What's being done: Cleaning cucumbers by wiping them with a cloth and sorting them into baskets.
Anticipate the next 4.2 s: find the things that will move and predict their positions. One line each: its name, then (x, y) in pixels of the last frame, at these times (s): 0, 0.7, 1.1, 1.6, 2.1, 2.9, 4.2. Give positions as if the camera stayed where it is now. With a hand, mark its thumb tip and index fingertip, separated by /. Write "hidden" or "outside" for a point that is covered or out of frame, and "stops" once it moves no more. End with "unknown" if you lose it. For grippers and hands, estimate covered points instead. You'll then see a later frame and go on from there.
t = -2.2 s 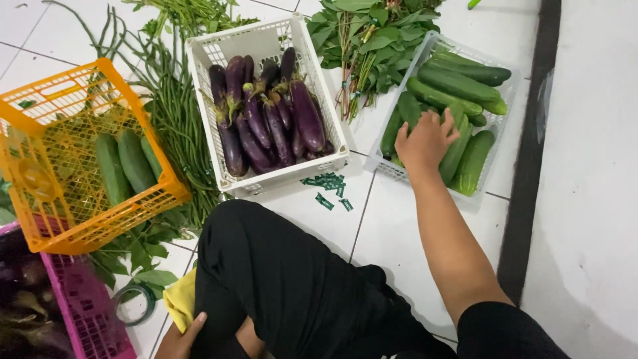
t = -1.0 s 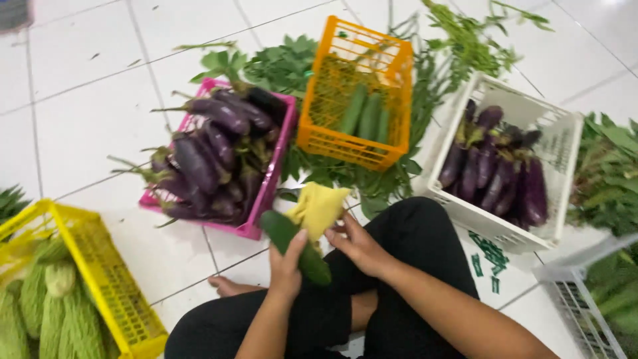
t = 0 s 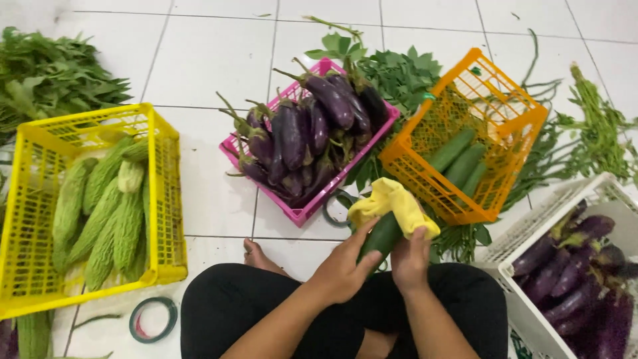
dark green cucumber: (380, 239) (371, 250) (389, 255) (385, 232) (368, 236) (355, 221) (382, 257)
yellow cloth: (396, 206) (391, 235) (414, 225) (426, 227) (408, 234) (364, 265) (393, 222)
left hand: (375, 255)/(376, 221) (378, 269)/(377, 223) (392, 291)/(384, 250) (365, 260)/(368, 239) (356, 255)/(349, 221) (360, 245)/(354, 206) (380, 282)/(383, 234)
right hand: (422, 228)/(408, 199) (399, 230)/(403, 204) (433, 215)/(426, 198) (439, 210)/(426, 198) (420, 216)/(401, 207) (369, 250)/(378, 216) (411, 215)/(427, 192)

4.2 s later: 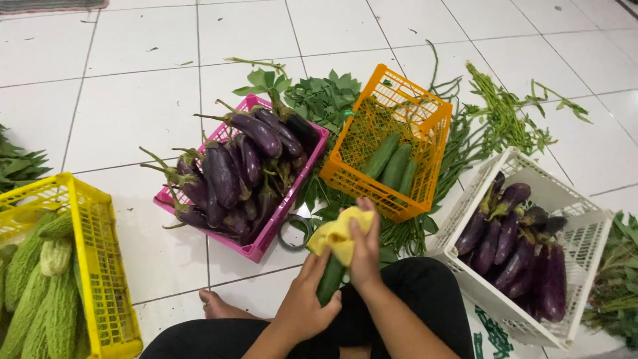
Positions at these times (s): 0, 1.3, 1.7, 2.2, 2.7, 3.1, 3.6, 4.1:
dark green cucumber: (334, 271) (339, 274) (330, 268) (311, 262) (294, 245) (335, 273) (307, 234) (297, 258)
yellow cloth: (339, 234) (351, 227) (333, 227) (335, 229) (320, 261) (347, 232) (307, 249) (307, 233)
left hand: (337, 297)/(330, 249) (333, 285)/(335, 255) (318, 258)/(327, 252) (286, 239)/(310, 240) (305, 252)/(301, 229) (339, 273)/(323, 236) (305, 263)/(296, 229) (313, 260)/(289, 239)
right hand: (352, 224)/(363, 199) (378, 214)/(351, 206) (340, 222)/(337, 214) (338, 214)/(337, 216) (323, 258)/(324, 233) (354, 227)/(357, 196) (306, 266)/(319, 225) (326, 247)/(320, 225)

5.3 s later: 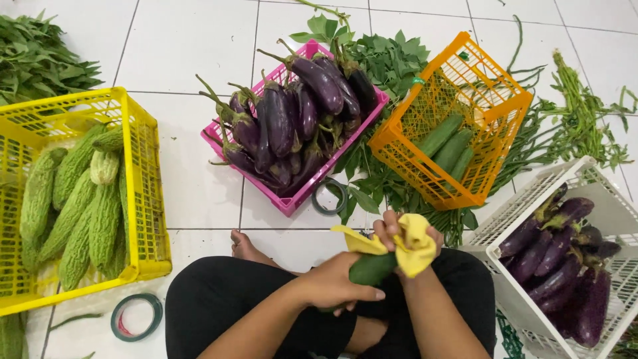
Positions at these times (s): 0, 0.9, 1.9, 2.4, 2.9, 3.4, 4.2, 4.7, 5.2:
dark green cucumber: (371, 269) (332, 217) (324, 197) (340, 230) (316, 221) (376, 241) (366, 226) (384, 250) (378, 241)
yellow cloth: (404, 243) (336, 216) (339, 229) (361, 252) (357, 245) (424, 212) (366, 212) (403, 210) (404, 215)
left hand: (374, 296)/(371, 283) (310, 204)/(325, 189) (322, 238)/(313, 185) (361, 243)/(350, 204) (316, 199)/(292, 183) (365, 274)/(352, 240) (370, 266)/(364, 242) (370, 292)/(374, 252) (366, 267)/(358, 240)
right hand: (431, 231)/(407, 231) (345, 239)/(348, 207) (334, 252)/(331, 238) (349, 269)/(351, 249) (340, 251)/(351, 225) (420, 218)/(429, 206) (358, 224)/(380, 188) (414, 219)/(415, 188) (403, 213)/(412, 203)

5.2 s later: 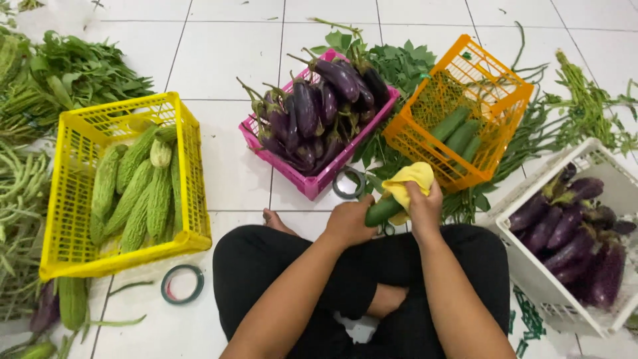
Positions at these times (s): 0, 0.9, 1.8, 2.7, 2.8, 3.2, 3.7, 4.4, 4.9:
dark green cucumber: (387, 207) (385, 269) (391, 237) (408, 297) (416, 294) (382, 289) (411, 280) (357, 261) (405, 287)
yellow cloth: (410, 184) (391, 232) (372, 268) (437, 254) (440, 241) (398, 258) (432, 237) (373, 252) (422, 253)
left hand: (377, 228)/(369, 207) (406, 291)/(384, 258) (378, 291)/(375, 263) (405, 335)/(401, 283) (405, 345)/(407, 294) (385, 302)/(383, 280) (410, 329)/(402, 283) (365, 263)/(356, 234) (414, 316)/(397, 271)
right hand: (409, 182)/(416, 175) (392, 238)/(414, 211) (363, 281)/(383, 246) (445, 264)/(467, 241) (462, 251)/(461, 231) (388, 271)/(422, 238) (463, 233)/(449, 224) (370, 255)/(361, 250) (435, 255)/(429, 239)

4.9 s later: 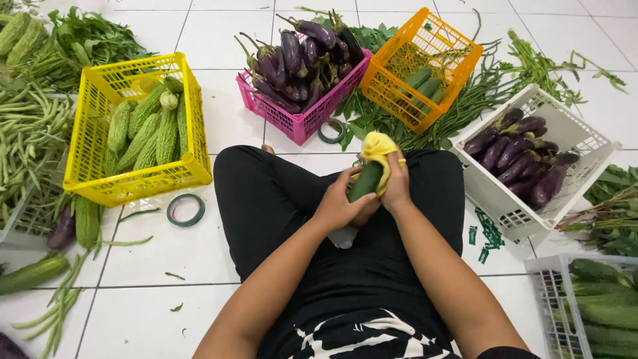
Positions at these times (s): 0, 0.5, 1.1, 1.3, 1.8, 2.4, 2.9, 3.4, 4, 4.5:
dark green cucumber: (367, 181) (364, 192) (361, 198) (362, 197) (359, 196) (353, 199) (362, 206) (358, 203) (352, 206) (361, 196)
yellow cloth: (380, 153) (370, 166) (371, 179) (368, 186) (368, 182) (365, 189) (383, 182) (377, 186) (360, 198) (366, 167)
left hand: (374, 197)/(360, 168) (368, 198)/(363, 188) (369, 211)/(360, 215) (356, 210)/(348, 193) (365, 208)/(352, 202) (357, 210)/(343, 191) (372, 221)/(365, 220) (370, 218)/(362, 218) (355, 218)/(343, 212) (367, 214)/(362, 210)
right hand: (389, 151)/(384, 141) (382, 155)/(375, 150) (370, 163)/(371, 168) (361, 165)/(363, 172) (370, 163)/(368, 169) (360, 168)/(360, 168) (393, 164)/(374, 166) (387, 164)/(373, 170) (351, 179)/(354, 184) (380, 156)/(373, 157)

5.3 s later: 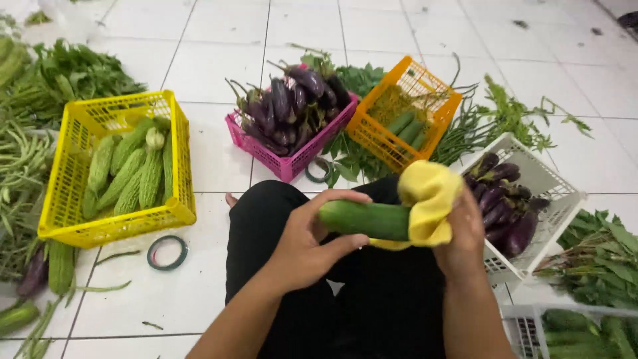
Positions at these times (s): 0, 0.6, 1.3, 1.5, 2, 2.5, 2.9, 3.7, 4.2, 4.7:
dark green cucumber: (371, 219) (354, 174) (360, 104) (347, 109) (325, 111) (347, 120) (356, 124) (360, 139) (357, 153) (356, 139)
yellow cloth: (429, 202) (379, 194) (376, 116) (364, 119) (343, 123) (368, 116) (378, 118) (381, 120) (381, 137) (382, 127)
left hand: (362, 244)/(366, 202) (362, 183)/(345, 148) (363, 93)/(346, 78) (344, 115)/(340, 94) (330, 111)/(320, 99) (344, 124)/(337, 108) (350, 130)/(342, 112) (358, 149)/(359, 142) (347, 163)/(341, 143) (349, 144)/(344, 132)
right hand: (456, 199)/(441, 175) (375, 207)/(375, 188) (388, 123)/(372, 114) (373, 122)/(363, 111) (346, 130)/(344, 123) (370, 114)/(361, 107) (389, 110)/(372, 110) (386, 118)/(383, 106) (382, 130)/(383, 127) (392, 120)/(380, 117)

